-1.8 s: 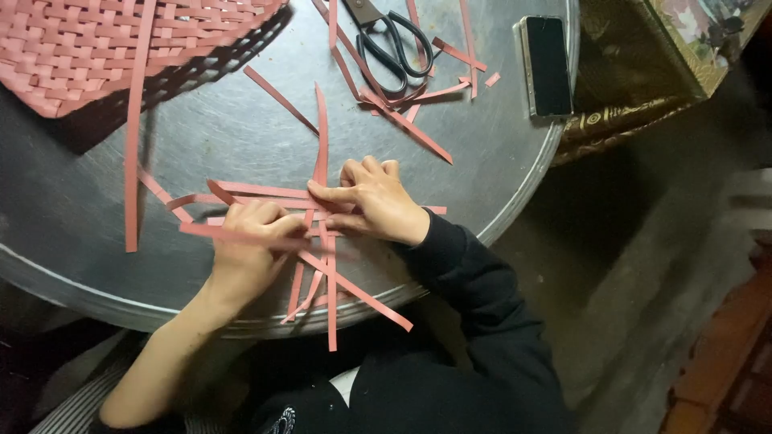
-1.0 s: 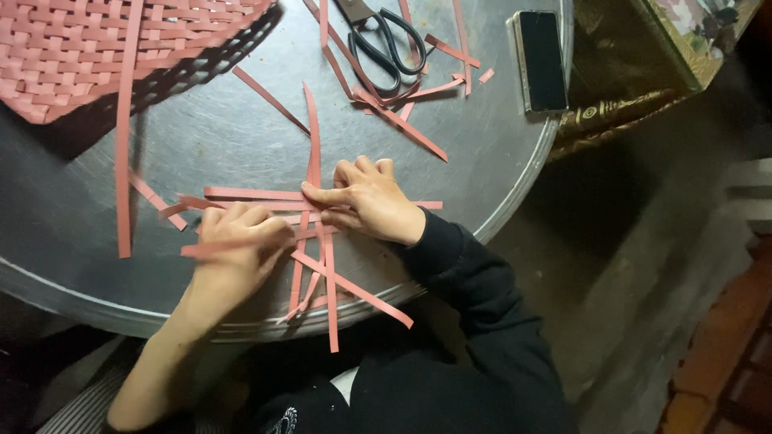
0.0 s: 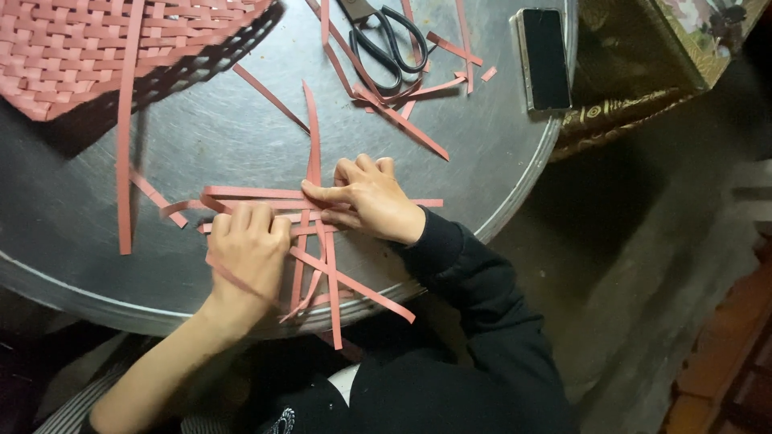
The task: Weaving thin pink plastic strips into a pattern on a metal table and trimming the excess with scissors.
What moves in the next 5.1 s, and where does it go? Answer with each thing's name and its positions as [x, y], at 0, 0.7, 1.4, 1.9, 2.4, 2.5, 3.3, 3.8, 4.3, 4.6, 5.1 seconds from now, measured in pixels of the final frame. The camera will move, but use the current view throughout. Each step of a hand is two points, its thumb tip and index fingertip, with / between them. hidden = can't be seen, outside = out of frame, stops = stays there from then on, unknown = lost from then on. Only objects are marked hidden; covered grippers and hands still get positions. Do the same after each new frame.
long bent pink strip: [220, 268] [228, 289] [232, 269] [244, 248] [244, 248] [244, 248] [244, 248] [244, 248] [244, 248] [244, 248] [247, 239]
long curved pink strip: [302, 256] [302, 256] [292, 248] [293, 267] [294, 278] [294, 277] [284, 294] [279, 298] [269, 315] [265, 320] [241, 305]
left hand: [283, 227]/[274, 233] [308, 235]/[301, 200] [321, 265]/[330, 248] [326, 255]/[334, 251] [319, 274]/[324, 262] [321, 275]/[330, 269] [333, 273]/[337, 273] [340, 290]/[331, 288] [335, 281]/[336, 286] [340, 281]/[344, 278] [321, 275]/[331, 255]

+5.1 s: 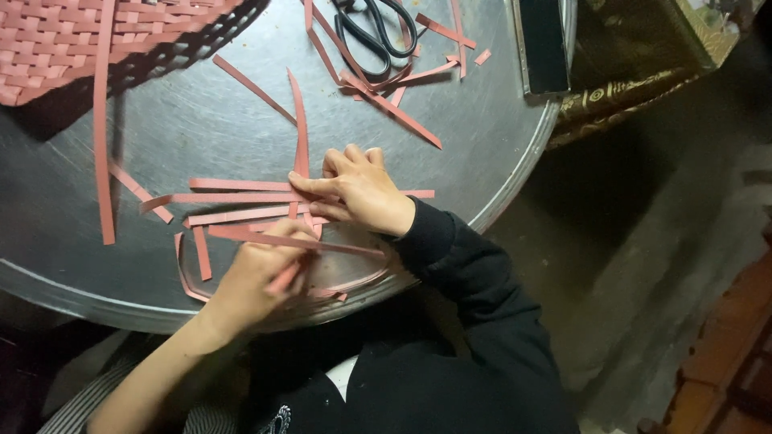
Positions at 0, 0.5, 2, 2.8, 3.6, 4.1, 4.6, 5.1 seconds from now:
woven piece of pink strips: [302, 207] [300, 208] [289, 200] [291, 203] [283, 203] [279, 201] stops
long bent pink strip: [224, 233] [217, 217] [193, 189] [217, 152] [183, 142] [222, 109] [233, 105] [266, 119]
left hand: [308, 268]/[317, 248] [307, 218]/[290, 221] [287, 207]/[266, 195] [267, 178]/[254, 171] [301, 245]/[263, 252] [267, 235]/[253, 234] [262, 233]/[253, 231] [243, 234]/[240, 224]
right hand: [312, 211]/[293, 183] [310, 213]/[293, 183] [296, 221]/[296, 178] [299, 212]/[300, 182] [298, 210]/[298, 187] [296, 202]/[298, 194] [296, 201]/[289, 183] [288, 203]/[280, 194]

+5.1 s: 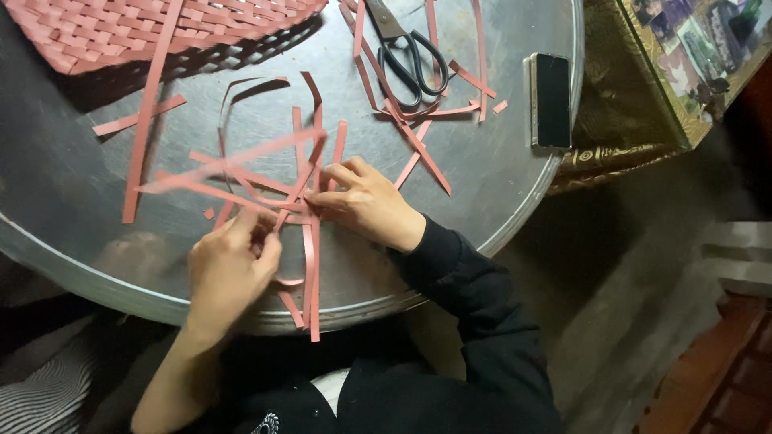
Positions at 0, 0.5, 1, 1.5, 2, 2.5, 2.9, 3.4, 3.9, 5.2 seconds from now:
long bent pink strip: [315, 133] [212, 98] [207, 89] [223, 70] stops
left hand: [271, 237]/[270, 226] [140, 267]/[154, 255] [195, 218]/[191, 203] [283, 211]/[274, 208] [278, 210]/[254, 210] [291, 232]/[291, 230] [290, 232]/[296, 234] [310, 240]/[312, 227] [305, 234]/[310, 226] [305, 230]/[304, 223]
right hand: [316, 213]/[312, 203] [337, 193]/[331, 197] [314, 213]/[312, 201] [307, 217]/[316, 205] [304, 219]/[316, 209] [315, 218]/[312, 210] [326, 215]/[303, 204] [318, 209]/[299, 199] [323, 206]/[302, 200] [334, 219]/[325, 213]

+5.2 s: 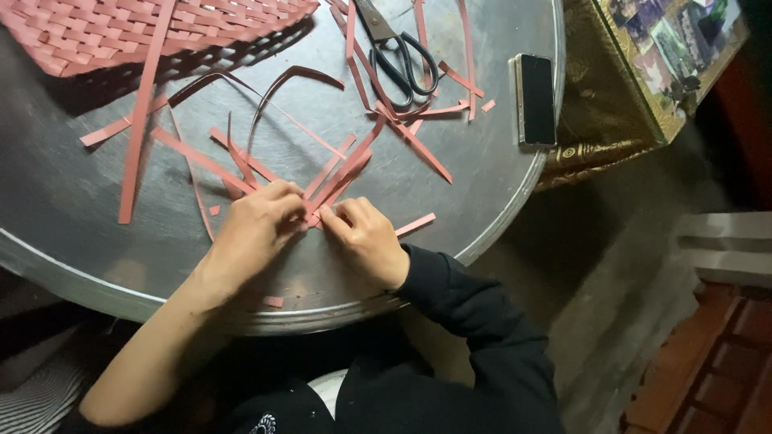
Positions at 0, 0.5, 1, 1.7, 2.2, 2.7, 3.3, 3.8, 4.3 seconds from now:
left hand: [304, 231]/[302, 223] [300, 228]/[292, 217] [304, 227]/[303, 220] [289, 220]/[303, 222] [288, 219]/[301, 219] [288, 216]/[300, 223] [289, 219]/[298, 224] stops
right hand: [333, 218]/[324, 213] [325, 215]/[310, 205] [317, 221]/[316, 211] [342, 202]/[337, 189] [346, 173]/[362, 151] [355, 169]/[367, 149] [355, 194]/[369, 181] [327, 177]/[352, 135] [324, 213]/[316, 203]

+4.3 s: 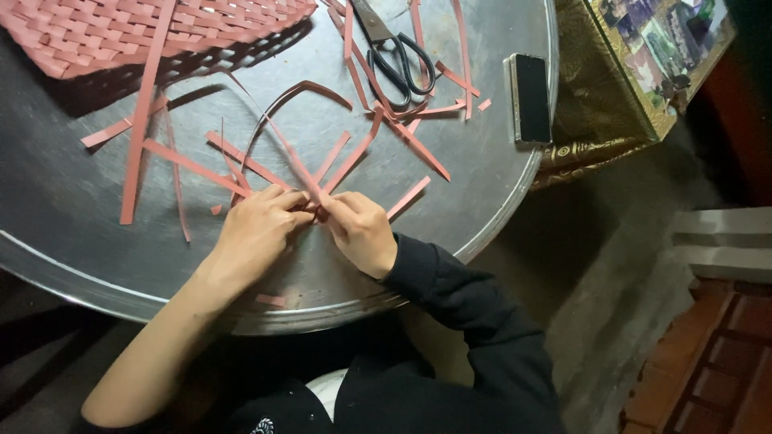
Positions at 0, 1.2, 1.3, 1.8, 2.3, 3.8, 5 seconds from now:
left hand: [292, 224]/[302, 226] [302, 230]/[303, 211] [302, 230]/[296, 191] [302, 236]/[276, 201] [306, 232]/[307, 180] [311, 228]/[297, 208] [315, 227]/[293, 212]
right hand: [326, 213]/[318, 203] [321, 218]/[317, 213] [319, 215]/[320, 214] [315, 208]/[325, 203] [321, 202]/[325, 199] [324, 203]/[329, 201] [324, 197]/[333, 198]

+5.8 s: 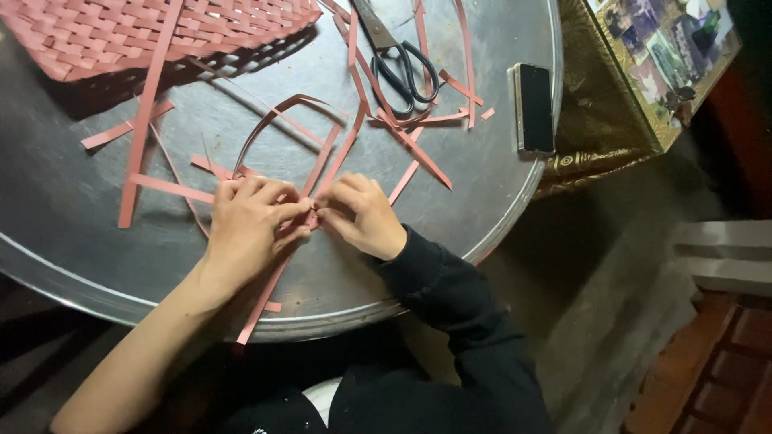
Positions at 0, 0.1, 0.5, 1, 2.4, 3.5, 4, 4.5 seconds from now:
left hand: [307, 233]/[306, 212] [304, 231]/[304, 211] [298, 225]/[288, 223] [288, 227]/[284, 215] [292, 247]/[293, 191] [285, 219]/[285, 202] [287, 217]/[285, 204] [291, 200]/[287, 190]
right hand: [320, 212]/[317, 201] [321, 215]/[304, 195] [333, 205]/[324, 203] [321, 217]/[328, 212] [318, 215]/[316, 209] [308, 217]/[314, 208] [312, 216]/[299, 184] [310, 218]/[313, 212]

